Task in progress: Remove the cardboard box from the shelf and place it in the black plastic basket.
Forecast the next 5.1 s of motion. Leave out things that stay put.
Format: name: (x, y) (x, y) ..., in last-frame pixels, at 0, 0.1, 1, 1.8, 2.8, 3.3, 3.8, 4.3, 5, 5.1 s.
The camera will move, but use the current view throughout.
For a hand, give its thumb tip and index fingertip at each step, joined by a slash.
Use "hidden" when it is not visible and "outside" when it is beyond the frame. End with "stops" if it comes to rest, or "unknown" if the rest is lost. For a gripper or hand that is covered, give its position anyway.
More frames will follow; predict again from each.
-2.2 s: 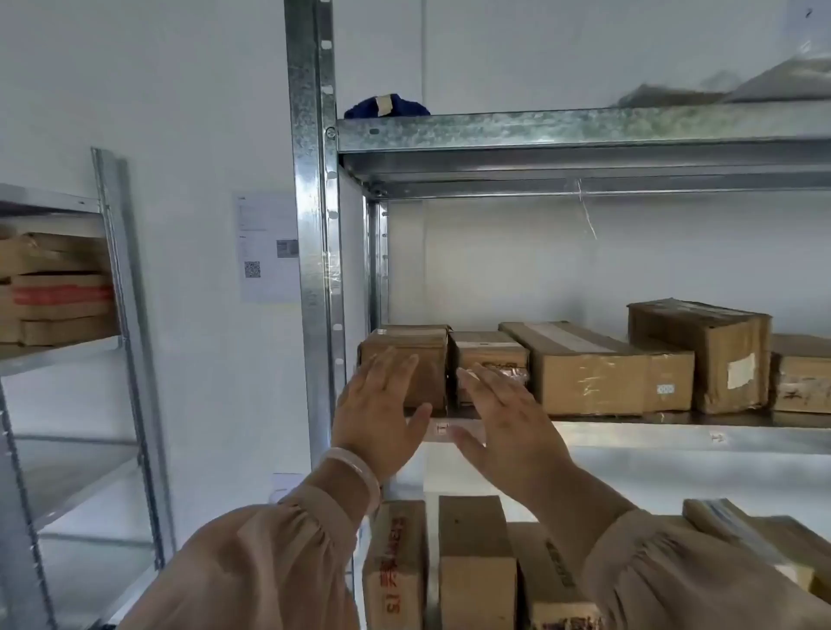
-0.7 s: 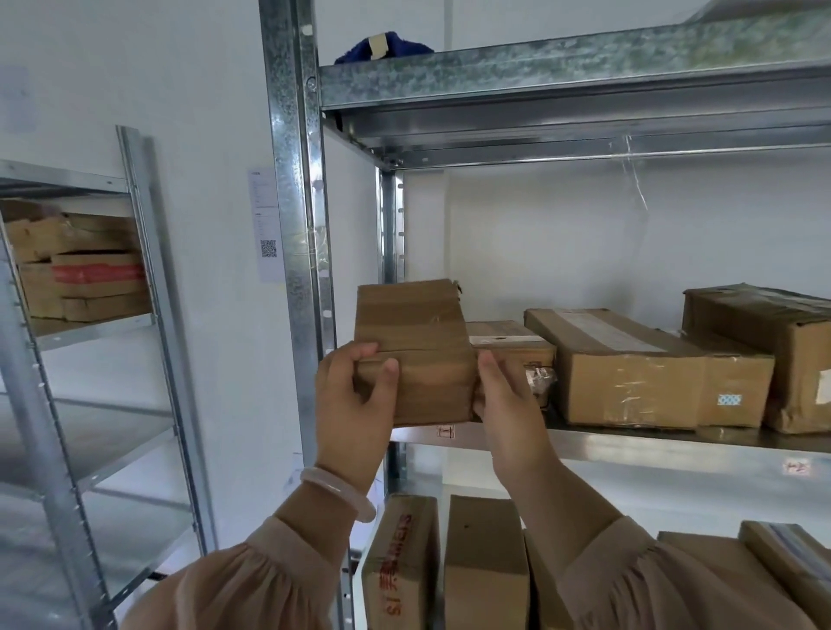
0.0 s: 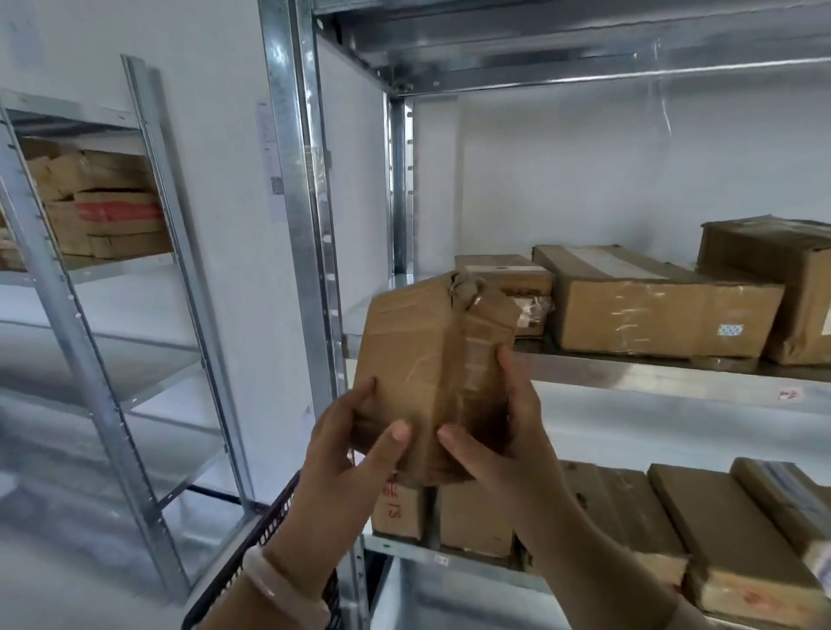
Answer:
small cardboard box with pink note: (434, 374) (437, 409) (312, 569) (221, 533) (313, 537) (315, 535) (310, 532) (310, 532) hidden hidden
left hand: (410, 426)/(384, 384) (431, 465)/(402, 414) (276, 615)/(266, 560) (190, 559)/(196, 524) (298, 538)/(304, 526) (304, 541)/(305, 526) (268, 477)/(278, 454) (231, 401)/(236, 368) (341, 400)/(342, 345) (369, 380)/(374, 324)
right hand: (431, 440)/(494, 344) (426, 474)/(489, 370) (336, 616)/(357, 526) (212, 561)/(249, 511) (303, 543)/(319, 518) (307, 552)/(326, 530) (273, 486)/(297, 460) (234, 418)/(260, 382) (348, 416)/(383, 356) (383, 406)/(415, 343)

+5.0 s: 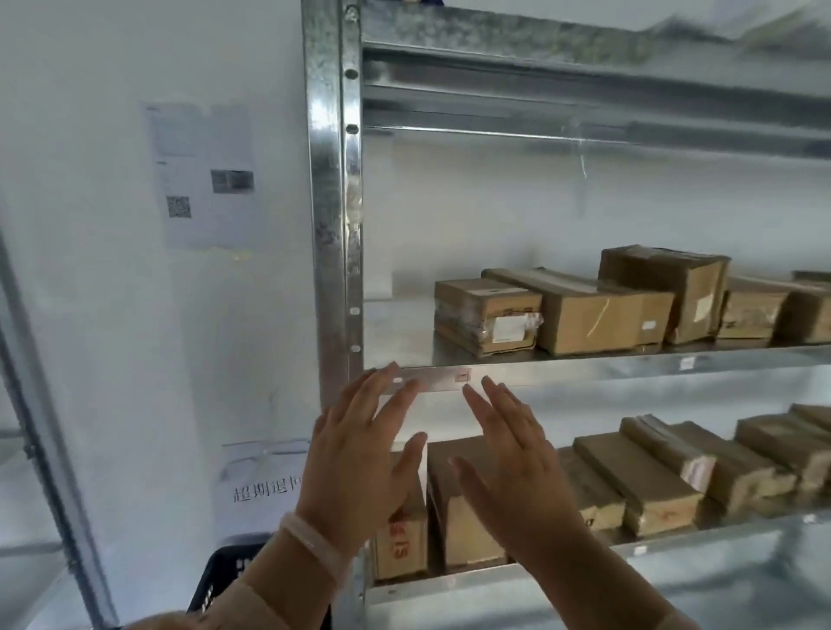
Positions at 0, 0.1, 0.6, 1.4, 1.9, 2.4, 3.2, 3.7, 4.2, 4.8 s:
taped cardboard box with white label: (487, 316) (487, 316) (495, 315) (469, 281) (463, 282) (430, 307) (427, 319) stops
large cardboard box with blue note: (569, 310) (569, 310) (569, 310) (569, 310) (569, 310) (569, 310) (583, 305) (610, 270) (621, 250) (635, 256)
left hand: (422, 437)/(411, 380) (455, 409)/(445, 354) (500, 306)/(479, 266) (473, 289)/(465, 270) (455, 275)/(475, 276) (437, 285)/(436, 286) (562, 280)/(541, 272) (567, 296)/(559, 265) (572, 294)/(570, 262) (649, 303)/(603, 258)
right hand: (451, 449)/(469, 383) (478, 431)/(501, 366) (511, 351)/(530, 300) (512, 277)/(510, 260) (517, 277)/(507, 261) (456, 300)/(458, 269) (611, 273)/(615, 244) (679, 273)/(649, 259) (684, 290)/(662, 254) (674, 327)/(657, 285)

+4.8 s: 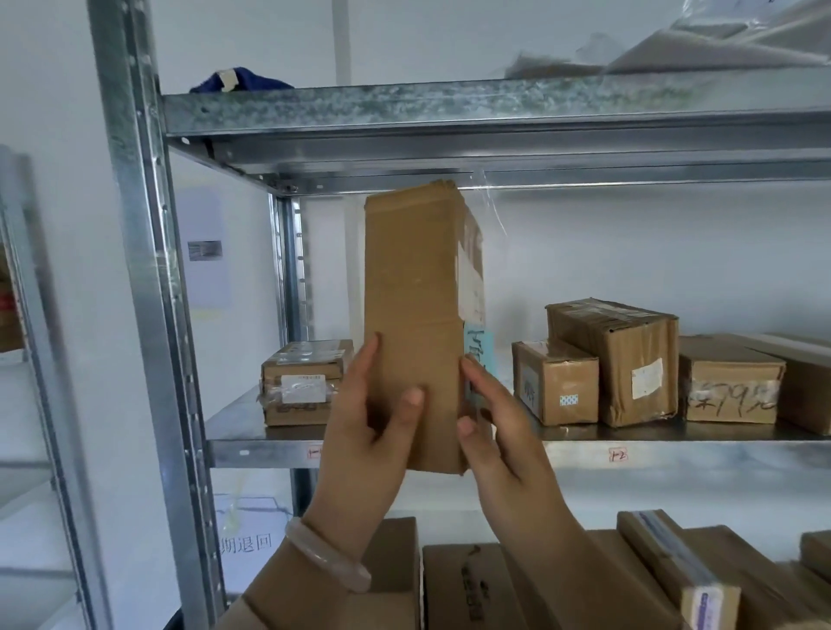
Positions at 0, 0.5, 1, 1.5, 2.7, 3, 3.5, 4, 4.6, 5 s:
large cardboard box with blue note: (421, 325) (332, 404) outside outside outside outside outside outside hidden hidden
left hand: (421, 385)/(380, 328) (302, 507)/(275, 399) outside outside outside outside outside outside outside (248, 626)/(271, 540)
right hand: (463, 417)/(465, 360) (394, 502)/(412, 420) outside outside outside outside outside outside outside outside/(338, 584)

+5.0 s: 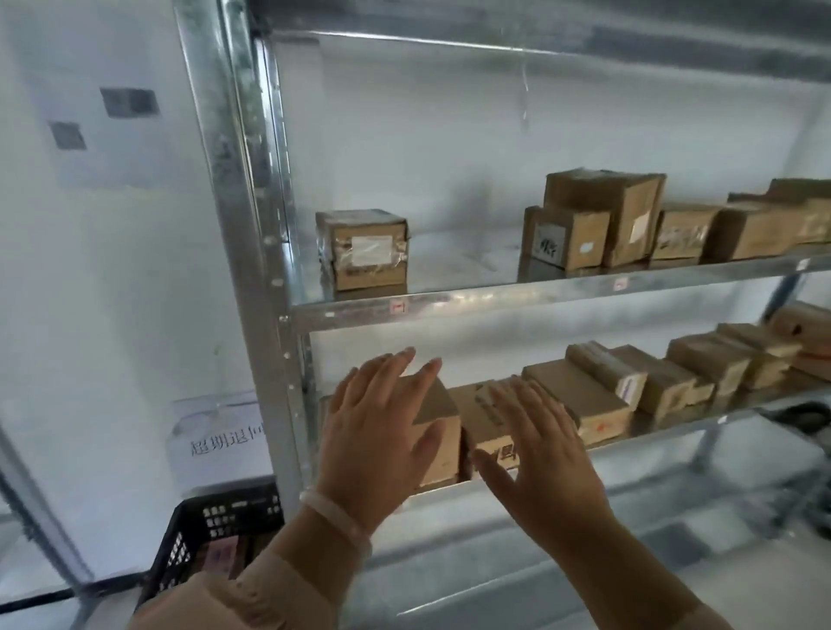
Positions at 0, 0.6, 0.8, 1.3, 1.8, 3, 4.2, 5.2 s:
small cardboard box with blue checkered sticker: (565, 238) (565, 238) (565, 238) (573, 227) (552, 210) (490, 246) stops
worn cardboard box with pink note and white label: (613, 212) (613, 212) (613, 212) (613, 212) (613, 212) (598, 216) (595, 182) (670, 192)
left hand: (440, 418)/(430, 362) (550, 273)/(541, 227) (573, 262)/(565, 219) (581, 219)/(593, 219) (558, 218)/(554, 189) (615, 194)/(627, 173) (592, 187)/(590, 186) (702, 207)/(693, 172)
right hand: (474, 451)/(489, 383) (572, 277)/(605, 236) (586, 270)/(609, 232) (582, 250)/(607, 207) (572, 213)/(589, 200) (623, 197)/(643, 160) (686, 186)/(664, 175) (727, 231)/(764, 180)

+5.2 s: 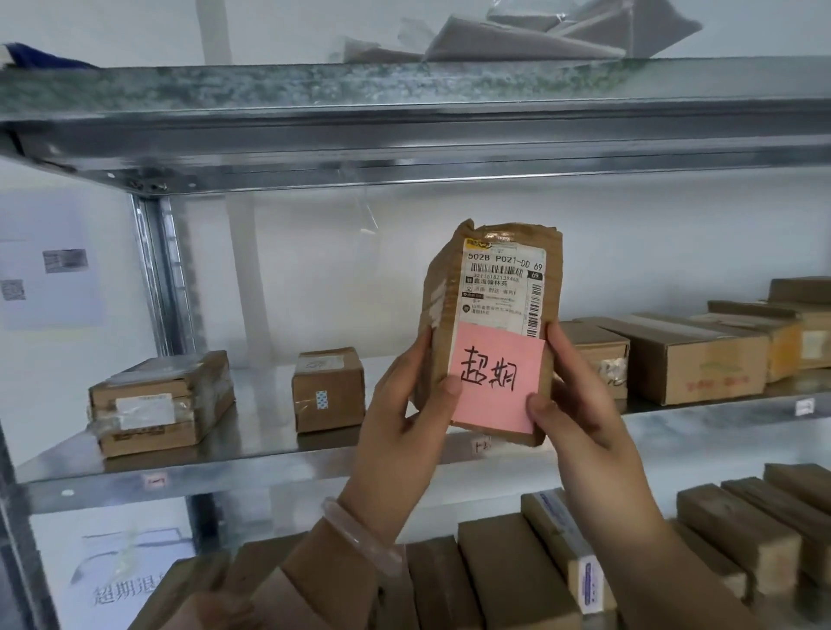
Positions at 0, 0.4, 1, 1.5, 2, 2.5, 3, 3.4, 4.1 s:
worn cardboard box with pink note and white label: (491, 333) outside outside outside outside outside outside outside outside
left hand: (457, 373)/(446, 323) outside/(263, 570) outside outside outside outside outside outside outside
right hand: (534, 397)/(556, 329) outside/(392, 597) outside outside outside outside outside outside outside

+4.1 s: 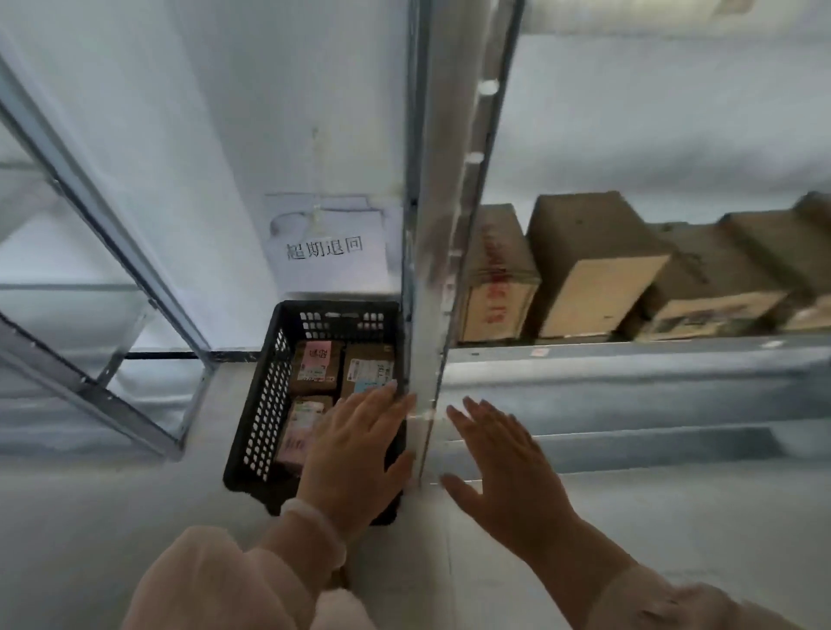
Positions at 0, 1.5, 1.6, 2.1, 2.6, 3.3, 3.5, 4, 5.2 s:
left hand: (416, 454)/(411, 397) outside outside outside outside outside outside outside outside
right hand: (439, 474)/(449, 404) outside outside outside outside outside outside outside outside

